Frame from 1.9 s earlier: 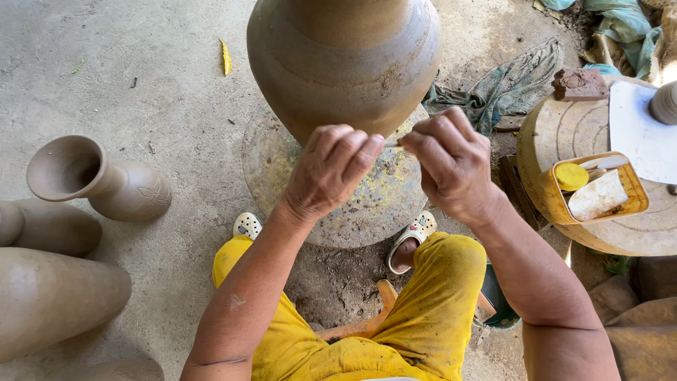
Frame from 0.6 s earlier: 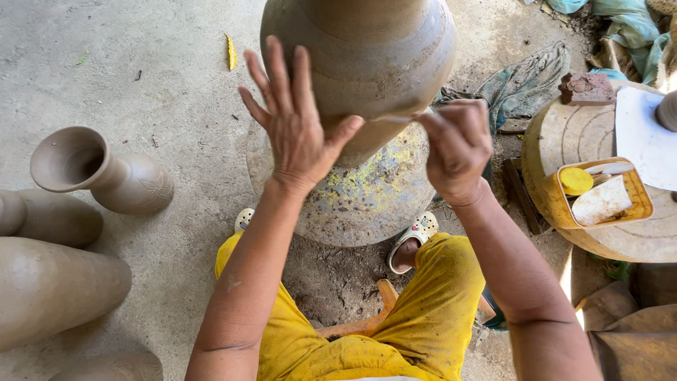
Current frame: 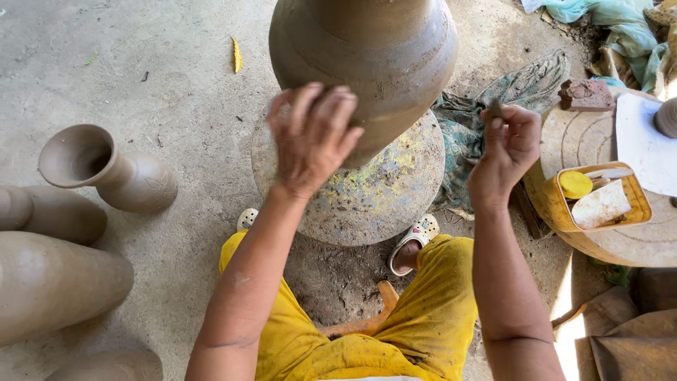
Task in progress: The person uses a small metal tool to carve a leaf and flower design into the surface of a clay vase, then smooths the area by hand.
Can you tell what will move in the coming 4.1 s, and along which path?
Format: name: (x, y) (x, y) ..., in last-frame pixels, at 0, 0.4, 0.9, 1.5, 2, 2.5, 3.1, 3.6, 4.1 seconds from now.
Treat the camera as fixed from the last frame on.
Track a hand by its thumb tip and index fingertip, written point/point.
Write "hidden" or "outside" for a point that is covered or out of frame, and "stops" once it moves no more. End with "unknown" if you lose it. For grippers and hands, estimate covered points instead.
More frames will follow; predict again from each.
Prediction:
large clay vase: (362, 69) (363, 75) (366, 97) (383, 109) (373, 87) (371, 90) (364, 91) (379, 84) (375, 95)
round paint-speckled pottery wheel: (348, 161) (349, 157) (353, 153) (361, 169) (358, 167) (352, 162) (341, 165) (344, 158) (355, 153)
flat metal scraper blade: (495, 110) (464, 86) (452, 91) (478, 158) (523, 123) (474, 72) (381, 93) (365, 140) (466, 88)
left hand: (360, 118)/(346, 85) (331, 98)/(280, 38) (312, 70)/(304, 54) (344, 73)/(329, 51) (328, 80)/(291, 35) (369, 124)/(296, 53) (370, 135)/(287, 53) (362, 124)/(290, 41) (347, 100)/(296, 37)
right hand: (495, 113)/(499, 111) (468, 89)/(468, 91) (455, 97)/(458, 102) (471, 140)/(478, 129) (486, 119)/(491, 105) (470, 59)/(463, 45) (402, 85)/(397, 70) (406, 123)/(391, 114) (477, 93)/(474, 93)

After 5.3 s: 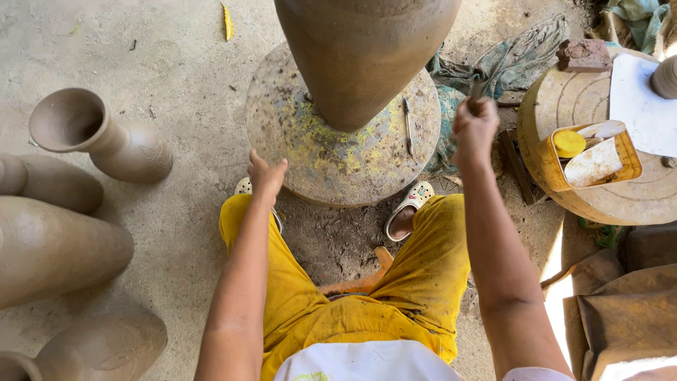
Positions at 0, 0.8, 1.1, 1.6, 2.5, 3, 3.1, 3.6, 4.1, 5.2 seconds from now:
flat metal scraper blade: (476, 91) (376, 172) stops
long thin metal carving tool: (408, 126) (408, 126) (406, 96) (392, 240) (425, 302) (417, 319) (410, 305) outside outside (345, 373)
left hand: (285, 161)/(250, 149) (309, 187)/(296, 183) (323, 203)/(305, 186) (334, 218)/(323, 191) (317, 231)/(302, 192) (319, 228)/(302, 189) (319, 229)/(303, 187) (315, 191)/(310, 198) (326, 213)/(326, 200) (321, 205)/(307, 194)
right hand: (460, 104)/(465, 105) (404, 149)/(407, 130) (418, 141)/(419, 132) (399, 185)/(402, 170) (400, 178)/(405, 165) (408, 172)/(413, 162) (409, 167)/(415, 158) (383, 170)/(386, 173) (363, 214)/(356, 210) (363, 201)/(362, 201)

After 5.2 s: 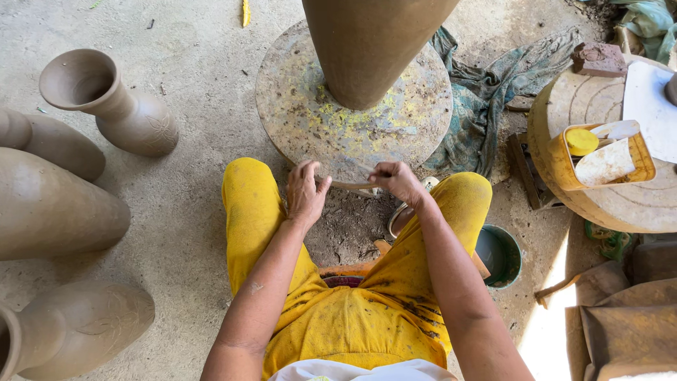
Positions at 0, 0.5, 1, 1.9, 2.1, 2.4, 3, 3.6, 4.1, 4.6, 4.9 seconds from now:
large clay vase: (370, 42) (370, 42) (370, 42) (370, 42) (370, 42) (370, 42) (370, 42) outside outside outside outside
long thin metal carving tool: (362, 166) (436, 134) (440, 137) (348, 185) (347, 186) (347, 187) (468, 137) (321, 49) (483, 10) outside outside
left hand: (330, 180)/(317, 169) (332, 198)/(321, 172) (334, 201)/(331, 182) (327, 181)/(328, 185) (325, 181)/(325, 184) (325, 178)/(327, 185) (318, 181)/(321, 178) (305, 179)/(309, 176) (301, 175)/(299, 167) outside outside
right hand: (371, 180)/(370, 180) (427, 151)/(422, 149) (424, 152)/(419, 147) (366, 189)/(366, 181) (363, 192)/(362, 181) (364, 192)/(360, 184) (440, 149)/(427, 145) (365, 54)/outside (468, 12)/outside outside (463, 4)/outside

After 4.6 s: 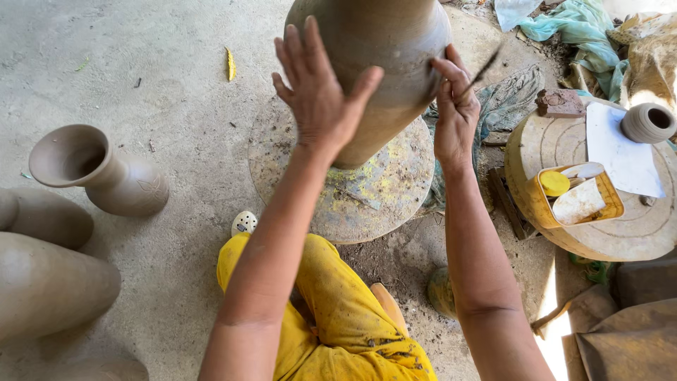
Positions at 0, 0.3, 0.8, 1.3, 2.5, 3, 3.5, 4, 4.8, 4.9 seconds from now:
large clay vase: (372, 66) (373, 56) (380, 66) (372, 60) (370, 67) (371, 70) (374, 65) (393, 85) (292, 269) (289, 278)
round paint-speckled pottery wheel: (342, 161) (345, 151) (350, 153) (343, 149) (341, 150) (372, 210) stops
long thin metal carving tool: (479, 74) (480, 76) (484, 89) (485, 91) (532, 120) (502, 120) (476, 108) (462, 134) (429, 194) (414, 213)
left hand: (380, 70)/(305, 18) (417, 61)/outside (357, 60)/(304, 2) (334, 58)/(260, 2) (450, 126)/(461, 87) (275, 96)/(285, 99) (269, 80)/(291, 68) (284, 103)/(304, 84) outside/(133, 293) outside/(155, 304)
right hand: (445, 80)/(436, 61) (445, 85)/(443, 63) (448, 88)/(449, 66) (445, 90)/(447, 67) (498, 104)/(488, 86) (471, 106)/(460, 97) (444, 104)/(442, 99) (393, 132)/(398, 119) (387, 228)/(372, 231) (381, 235)/(360, 241)

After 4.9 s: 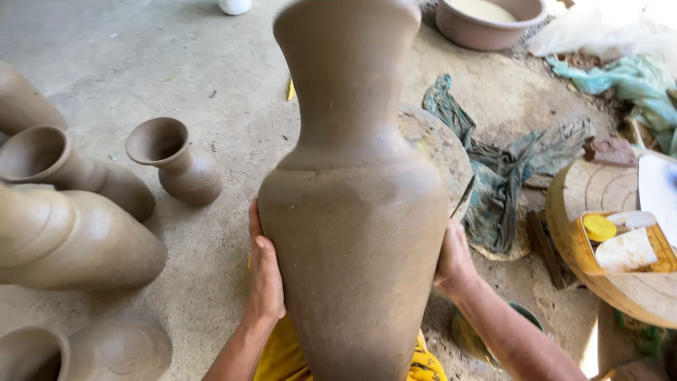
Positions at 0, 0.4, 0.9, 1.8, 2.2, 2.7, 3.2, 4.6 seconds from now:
large clay vase: (352, 206) (346, 226) (366, 224) (354, 213) (354, 213) (354, 213) (355, 192) (361, 185)
long thin metal carving tool: (462, 199) (448, 211) (485, 216) (466, 259) (509, 329) (476, 229) (462, 216) (433, 285)
left hand: (258, 238)/(254, 196) (276, 242)/(263, 214) (291, 254)/(275, 215) (409, 270)/(398, 267) (442, 302)/(429, 294) (250, 184)/(267, 174) (258, 194)/(286, 192) (333, 200)/(322, 165)
right hand: (429, 210)/(408, 215) (430, 223)/(403, 234) (466, 217)/(445, 216) (464, 280)/(471, 256) (470, 336)/(458, 304) (455, 183)/(444, 171) (440, 170)/(416, 168) (402, 243)/(410, 244)

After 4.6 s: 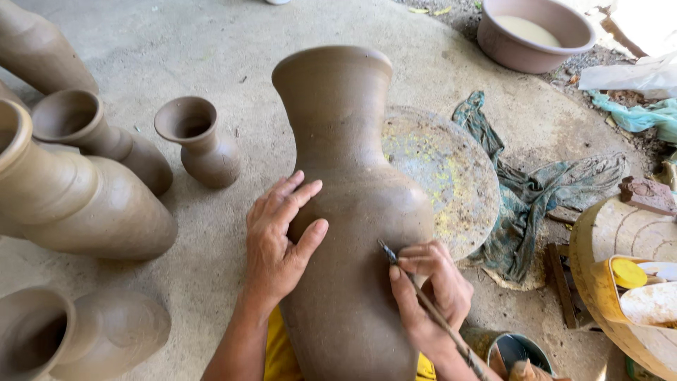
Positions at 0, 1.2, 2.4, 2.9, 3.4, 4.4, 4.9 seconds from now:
large clay vase: (351, 222) (357, 256) (359, 253) (355, 247) (355, 245) (361, 245) (364, 243)
long thin metal carving tool: (432, 310) (431, 317) (408, 318) (396, 323) (395, 321) (433, 326) (470, 314)
right hand: (398, 265)/(406, 267) (394, 261)/(400, 269) (387, 268)/(394, 277) (379, 271)/(389, 281) (378, 276)/(385, 282) (391, 290)/(405, 294) (406, 289)/(423, 286)

